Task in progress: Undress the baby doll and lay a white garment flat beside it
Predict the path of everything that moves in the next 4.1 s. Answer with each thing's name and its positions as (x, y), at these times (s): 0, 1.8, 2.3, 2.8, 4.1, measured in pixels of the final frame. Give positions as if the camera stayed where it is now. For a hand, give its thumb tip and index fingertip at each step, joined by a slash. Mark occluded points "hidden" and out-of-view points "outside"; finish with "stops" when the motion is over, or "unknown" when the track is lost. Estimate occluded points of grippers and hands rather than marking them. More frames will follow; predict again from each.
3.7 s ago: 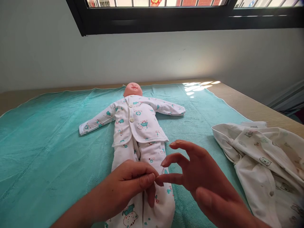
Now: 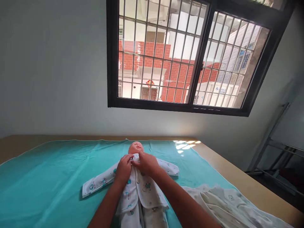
white baby shirt with teal print: (140, 185) (139, 185) (140, 186) (141, 187) (144, 190)
left hand: (130, 159)/(135, 156) (134, 162)/(136, 163) (136, 160)/(138, 161) (138, 165)/(140, 166) (143, 177)/(141, 179)
right hand: (134, 160)/(137, 160) (133, 167)/(136, 166) (142, 166)/(144, 171) (140, 166)/(141, 170) unknown

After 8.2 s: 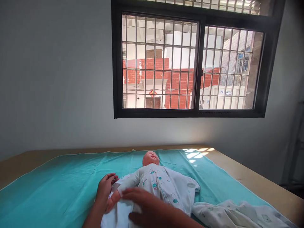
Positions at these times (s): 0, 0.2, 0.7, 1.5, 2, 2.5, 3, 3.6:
baby doll: (153, 179) (153, 179) (155, 175) (154, 182) (148, 181) (147, 184) (138, 187) (146, 191)
white baby shirt with teal print: (181, 190) (177, 191) (183, 194) (180, 193) (185, 197) (181, 195) (174, 196) (180, 205)
left hand: (113, 177)/(114, 175) (117, 172)/(120, 171) (170, 178)/(168, 174) (169, 184)/(166, 169) (166, 183)/(167, 177) (162, 174)/(163, 171) (152, 167)/(151, 166) (154, 171)/(153, 168)
right hand: (128, 215)/(118, 196) (179, 177)/(176, 171) (193, 177)/(192, 181) (191, 176)/(191, 180) (196, 172)/(194, 177) (198, 175)/(196, 179) (197, 174)/(195, 178) (184, 178)/(177, 172)

